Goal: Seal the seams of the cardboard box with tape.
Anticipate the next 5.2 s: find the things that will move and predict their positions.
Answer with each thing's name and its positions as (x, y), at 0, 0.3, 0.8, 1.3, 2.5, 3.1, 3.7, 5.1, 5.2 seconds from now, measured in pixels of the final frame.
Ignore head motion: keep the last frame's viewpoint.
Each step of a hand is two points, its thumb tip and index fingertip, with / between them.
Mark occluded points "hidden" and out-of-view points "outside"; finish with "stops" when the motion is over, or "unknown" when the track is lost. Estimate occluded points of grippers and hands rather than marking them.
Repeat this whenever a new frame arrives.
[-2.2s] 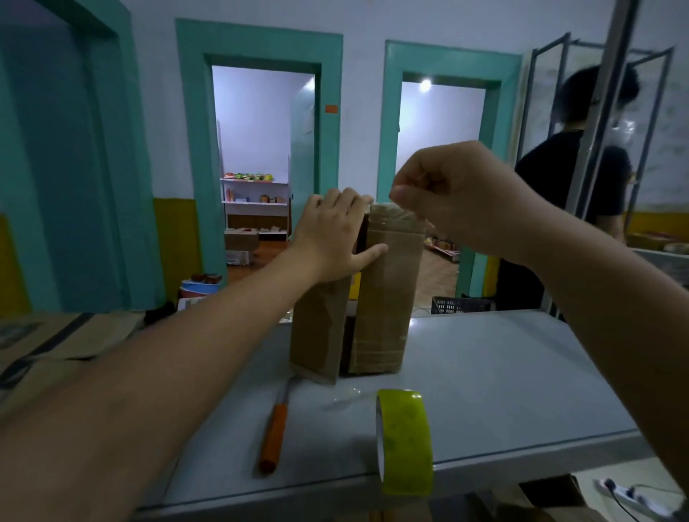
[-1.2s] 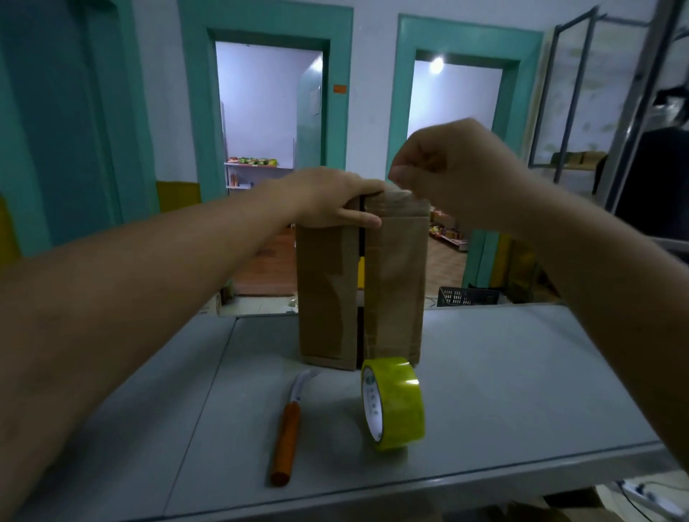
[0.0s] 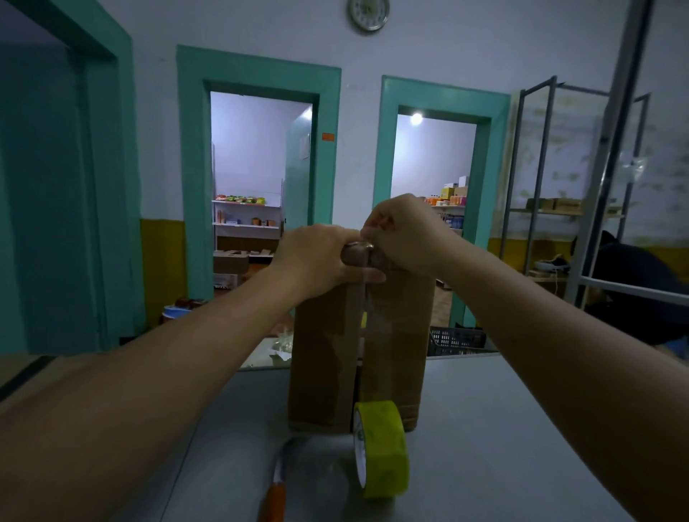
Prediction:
brown cardboard box: (361, 339) (360, 339) (360, 335) (358, 336) (356, 329) (354, 325) (336, 323) (212, 365) (211, 366)
yellow-green tape roll: (380, 449) (380, 443) (362, 427) (362, 429) (362, 426) (361, 418) (367, 422) (274, 407) (313, 392)
left hand: (389, 270)/(361, 260) (389, 271)/(365, 256) (384, 269)/(370, 239) (380, 270)/(362, 237) (348, 301)/(359, 243) (415, 276)/(402, 252) (377, 255)/(397, 208) (234, 336)/(235, 294) (236, 338)/(238, 293)
right hand: (366, 228)/(362, 230) (367, 225)/(364, 226) (367, 212)/(364, 212) (359, 216)/(357, 218) (414, 209)/(408, 209) (343, 433)/(345, 447) (360, 430)/(358, 451) (258, 426)/(277, 405) (287, 409)/(309, 395)

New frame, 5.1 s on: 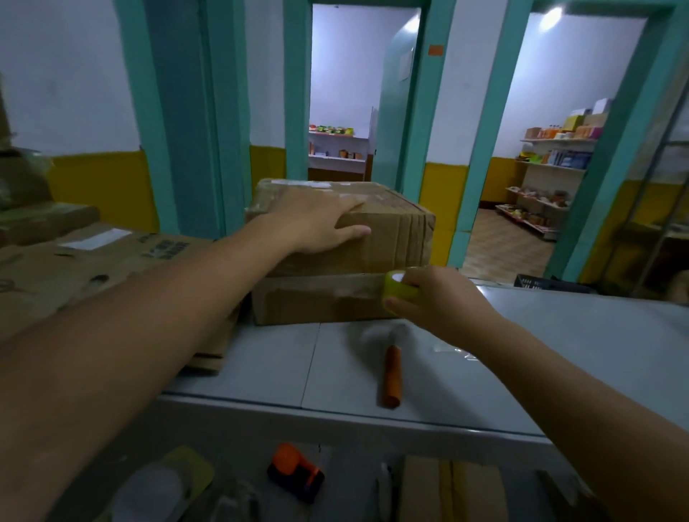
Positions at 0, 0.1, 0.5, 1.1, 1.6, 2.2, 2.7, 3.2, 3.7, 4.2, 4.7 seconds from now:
brown cardboard box: (339, 258) (339, 259) (343, 258) (345, 257) (351, 258) (349, 262) (379, 285) stops
yellow-green tape roll: (399, 288) (431, 285) (443, 273) (474, 289) (486, 284) (447, 271) (458, 265) (448, 264) (455, 273) stops
curved knife with orange handle: (393, 368) (393, 368) (393, 368) (393, 368) (393, 368) (393, 368) (393, 368) (393, 368) (377, 378) (433, 382) (491, 337)
left hand: (372, 228)/(368, 196) (374, 229)/(371, 196) (374, 228)/(378, 193) (368, 229)/(376, 197) (367, 231)/(383, 205) (352, 243)/(374, 199) (458, 252)/(465, 227) (451, 254)/(436, 231) (451, 260)/(438, 243) (453, 261)/(440, 247) (457, 258)/(451, 253)
right hand: (388, 299)/(400, 289) (409, 293)/(425, 288) (417, 285)/(457, 283) (470, 312)/(469, 288) (462, 293)/(489, 284) (424, 283)/(454, 283) (425, 286)/(450, 286) (435, 283)/(442, 267) (384, 369)/(379, 348) (428, 405)/(444, 391) (498, 389)/(495, 353)

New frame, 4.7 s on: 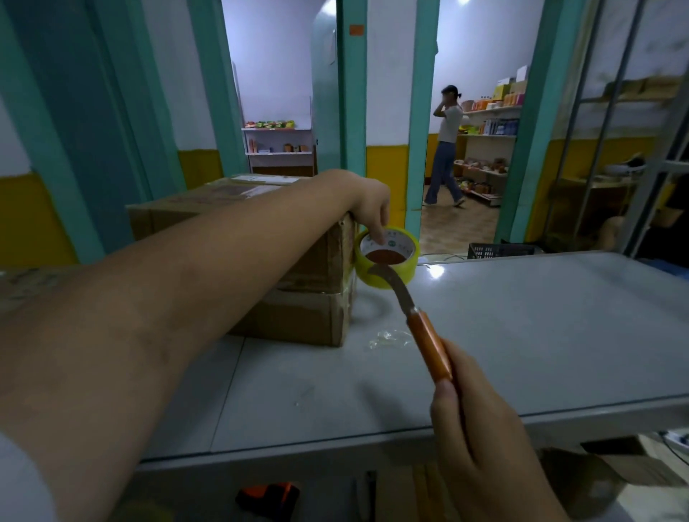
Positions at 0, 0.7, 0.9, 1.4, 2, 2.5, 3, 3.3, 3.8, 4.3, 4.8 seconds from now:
yellow-green tape roll: (388, 257) (389, 257) (388, 257) (389, 256) (396, 253) (401, 249) (403, 246) (404, 246) (401, 254) (446, 282) (404, 357)
curved knife with orange handle: (419, 325) (387, 306) (380, 304) (378, 306) (376, 343) (394, 380) (406, 403) stops
left hand: (383, 243)/(376, 238) (390, 235)/(399, 227) (387, 237)/(393, 230) (393, 236)/(399, 229) (394, 234)/(396, 228) (398, 229)/(401, 214) (400, 226)/(403, 209) (400, 228)/(403, 211) (400, 232)/(402, 221) (442, 165)/(423, 168) (416, 437)/(388, 275)
right hand: (421, 387)/(417, 345) (389, 337)/(395, 298) (382, 329)/(384, 299) (384, 332)/(389, 304) (388, 363)/(390, 326) (373, 377)/(379, 348) (350, 298)/(337, 288) (361, 308)/(350, 275) (414, 285)/(408, 264) (461, 314)/(456, 297) (423, 389)/(420, 383)

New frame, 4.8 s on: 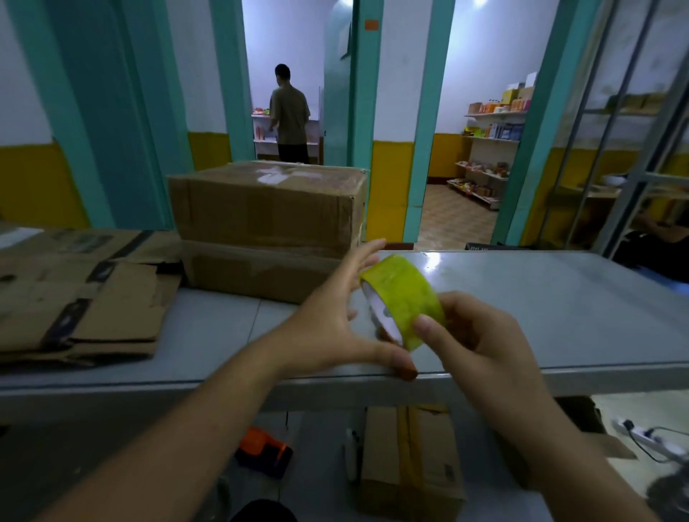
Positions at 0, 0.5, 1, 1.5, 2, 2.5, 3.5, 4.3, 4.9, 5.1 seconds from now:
yellow-green tape roll: (401, 302) (355, 318) (358, 331) (377, 373) (350, 340) (358, 330) (340, 326) stops
left hand: (405, 361)/(391, 242) (368, 352)/(359, 265) (363, 326)/(361, 270) (349, 305)/(377, 291) (363, 298)/(370, 299) (355, 314)/(357, 284) (339, 294)/(352, 295) (337, 289)/(354, 294) stops
right hand: (414, 323)/(411, 322) (359, 265)/(351, 258) (364, 254)/(359, 255) (358, 219)/(353, 227) (382, 134)/(373, 144) (356, 160)/(352, 173) (356, 174)/(354, 185) (351, 188)/(370, 199) (352, 180)/(341, 178) (344, 196)/(341, 185)

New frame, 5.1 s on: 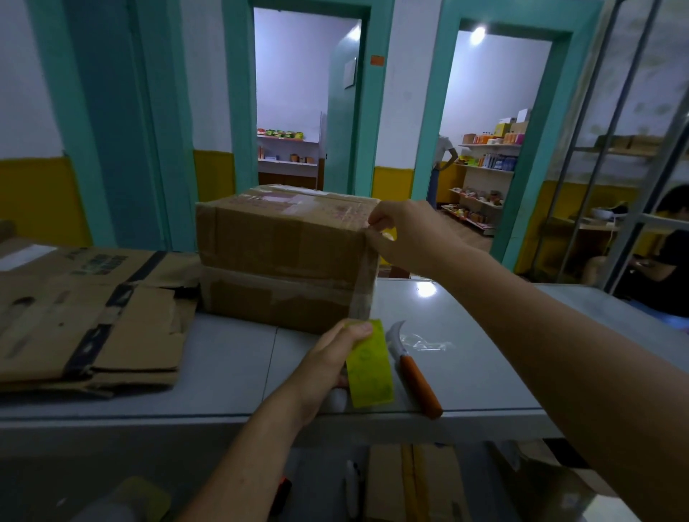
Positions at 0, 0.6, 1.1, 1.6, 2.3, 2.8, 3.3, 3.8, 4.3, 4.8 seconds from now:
brown cardboard box: (287, 258) (289, 260) (289, 257) (290, 252) (300, 239) (302, 263) (304, 272) (303, 272) (296, 262) (284, 251)
yellow-green tape roll: (369, 363) (367, 367) (367, 364) (368, 352) (376, 348) (402, 401) (398, 435) (400, 421) (388, 389) (403, 388)
left hand: (368, 324)/(382, 327) (371, 317)/(382, 324) (370, 316)/(383, 336) (374, 309)/(379, 326) (384, 308)/(396, 314) (392, 338)/(422, 351) (411, 362)/(430, 391) (407, 349)/(422, 379) (394, 331)/(422, 360) (409, 320)/(412, 339)
right hand: (371, 231)/(367, 220) (356, 248)/(350, 217) (360, 221)/(358, 204) (356, 211)/(355, 197) (366, 165)/(370, 161) (376, 206)/(376, 198) (382, 242)/(381, 225) (379, 278)/(377, 218) (373, 233)/(374, 199) (359, 201)/(358, 185)

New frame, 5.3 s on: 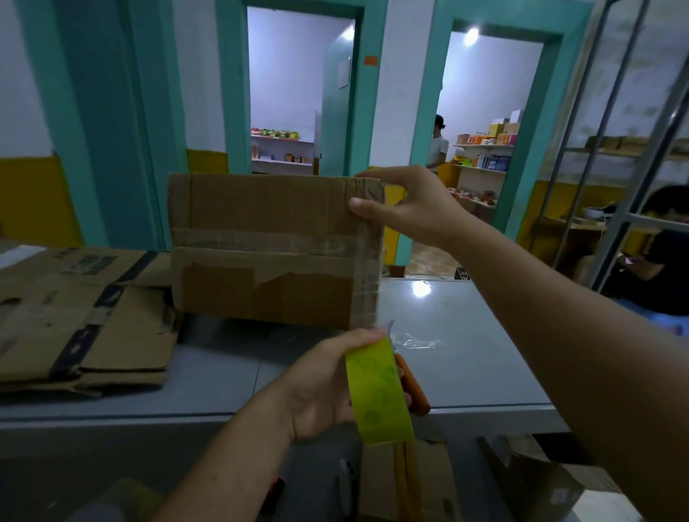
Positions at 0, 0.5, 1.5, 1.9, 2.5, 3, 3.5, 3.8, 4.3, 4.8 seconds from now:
brown cardboard box: (276, 250) (274, 241) (277, 242) (275, 238) (270, 201) (242, 199) (245, 200) (243, 200) (248, 206) (251, 204)
yellow-green tape roll: (379, 391) (380, 397) (383, 416) (379, 410) (359, 353) (337, 301) (338, 297) (338, 307) (354, 316) (341, 309)
left hand: (393, 338)/(400, 345) (388, 321)/(391, 343) (397, 362)/(402, 350) (396, 351)/(397, 353) (371, 289)/(392, 301) (333, 229)/(371, 261) (346, 226)/(378, 261) (339, 237)/(366, 267) (338, 244)/(382, 275) (357, 271)/(352, 266)
right hand: (351, 197)/(354, 184) (354, 178)/(356, 176) (364, 176)/(367, 173) (371, 167)/(372, 170) (372, 109)/(384, 132) (355, 112)/(364, 141) (335, 130)/(332, 124) (334, 137)/(332, 136) (339, 135)/(334, 136) (345, 132)/(336, 138)

